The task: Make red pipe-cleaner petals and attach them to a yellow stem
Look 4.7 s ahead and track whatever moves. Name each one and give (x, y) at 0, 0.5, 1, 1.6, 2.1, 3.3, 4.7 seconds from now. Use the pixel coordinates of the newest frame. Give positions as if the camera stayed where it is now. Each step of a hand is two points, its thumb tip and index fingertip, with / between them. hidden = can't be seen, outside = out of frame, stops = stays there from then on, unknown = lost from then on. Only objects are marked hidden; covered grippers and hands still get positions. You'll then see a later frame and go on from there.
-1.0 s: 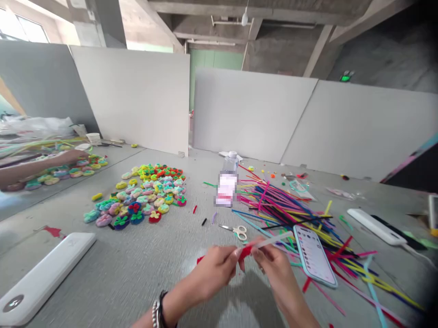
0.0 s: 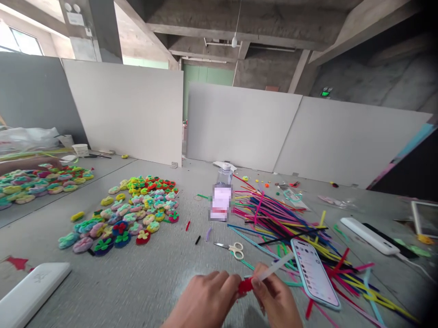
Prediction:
translucent glue stick: (264, 275) (263, 276) (260, 270) (263, 271) (257, 268) (250, 260) (257, 264)
coiled red pipe cleaner: (245, 286) (244, 278) (240, 269) (245, 281) (246, 281) (238, 270) (245, 275)
left hand: (236, 293)/(235, 295) (232, 285)/(234, 287) (231, 272)/(228, 281) (247, 295)/(232, 309) (240, 278)/(225, 308) (233, 279)/(227, 291) (235, 276)/(232, 297)
right hand: (252, 273)/(254, 291) (251, 273)/(245, 282) (249, 266)/(240, 267) (253, 276)/(246, 277) (252, 277)/(242, 275) (248, 266)/(239, 265) (254, 263)/(243, 262)

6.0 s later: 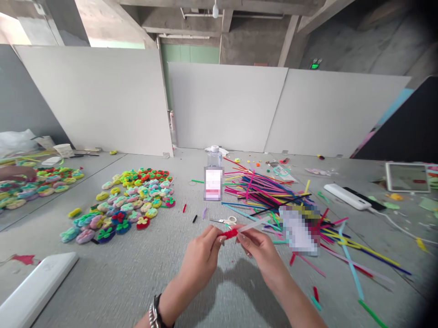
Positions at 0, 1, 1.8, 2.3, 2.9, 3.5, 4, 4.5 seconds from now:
translucent glue stick: (245, 229) (242, 228) (246, 245) (245, 236) (242, 232) (242, 234) (240, 238) (255, 272)
coiled red pipe cleaner: (231, 234) (232, 239) (236, 263) (234, 253) (231, 244) (234, 243) (233, 252) (246, 295)
left hand: (222, 236)/(223, 245) (232, 244)/(237, 262) (233, 261)/(219, 303) (236, 245)/(237, 259) (229, 236)/(231, 255) (236, 243)/(236, 252) (233, 246)/(233, 268) (243, 300)/(230, 323)
right hand: (237, 231)/(230, 229) (239, 230)/(233, 227) (245, 254)/(239, 254) (237, 239)/(241, 247) (238, 234)/(231, 235) (237, 234)/(237, 241) (240, 239)/(234, 244) (257, 291)/(249, 289)

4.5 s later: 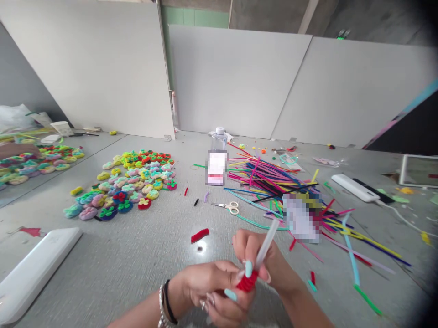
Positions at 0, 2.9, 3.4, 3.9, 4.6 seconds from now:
translucent glue stick: (259, 260) outside outside outside (270, 311)
coiled red pipe cleaner: (248, 281) hidden hidden (206, 226) (208, 213)
left hand: (245, 286)/(229, 304) outside (216, 313)/(216, 325) (207, 233)/(206, 222) (234, 241)/(243, 252)

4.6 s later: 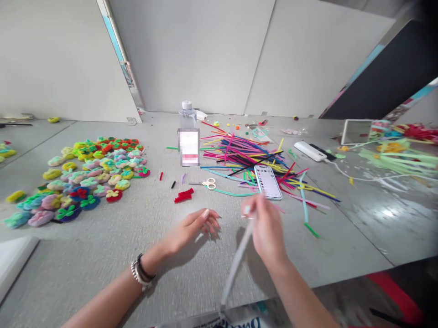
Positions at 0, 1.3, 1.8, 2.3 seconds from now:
translucent glue stick: (237, 258) (195, 229) (197, 224) (195, 228)
left hand: (208, 212)/(218, 220) (203, 209)/(209, 215) stops
right hand: (262, 192)/(250, 211) (228, 152)/(224, 153) unknown

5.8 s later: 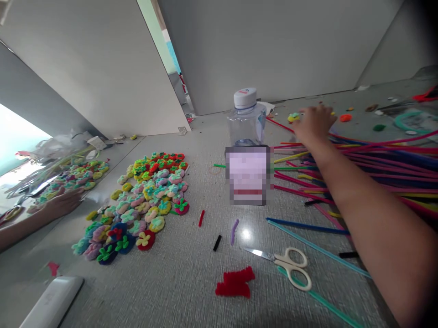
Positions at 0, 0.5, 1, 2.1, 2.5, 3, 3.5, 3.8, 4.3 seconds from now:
translucent glue stick: hidden hidden outside (233, 308) (258, 326) outside outside outside outside
long red pipe cleaner: (308, 137) (320, 104) hidden hidden hidden hidden hidden hidden hidden
right hand: (297, 120)/(300, 114) (312, 100)/(311, 99) unknown

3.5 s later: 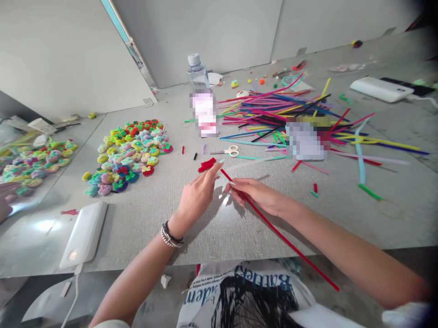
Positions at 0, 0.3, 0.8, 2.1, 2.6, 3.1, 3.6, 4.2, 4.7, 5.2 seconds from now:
translucent glue stick: (216, 171) (228, 176) (229, 177) (236, 175) (236, 182) (236, 183) (236, 186) (242, 182) (239, 177) (232, 175)
long red pipe cleaner: (270, 225) (274, 231) (272, 233) (278, 225) (277, 229) (279, 228) (281, 230) (279, 227) (277, 220) (275, 220)
left hand: (213, 180)/(220, 164) (216, 183)/(224, 169) (216, 182)/(224, 170) (228, 187)/(228, 198) (228, 192)/(218, 192) (226, 191)/(215, 194) (230, 196)/(214, 196) (232, 197)/(215, 195) (227, 187)/(213, 198) (223, 180)/(213, 198)
right hand: (229, 182)/(226, 193) (228, 183)/(225, 194) (225, 187)/(219, 199) (229, 183)/(226, 184) (224, 185)/(226, 190) (223, 186)/(228, 191) (225, 190)/(232, 194) (227, 186)/(234, 193) (227, 186)/(233, 194) (225, 188)/(221, 183)

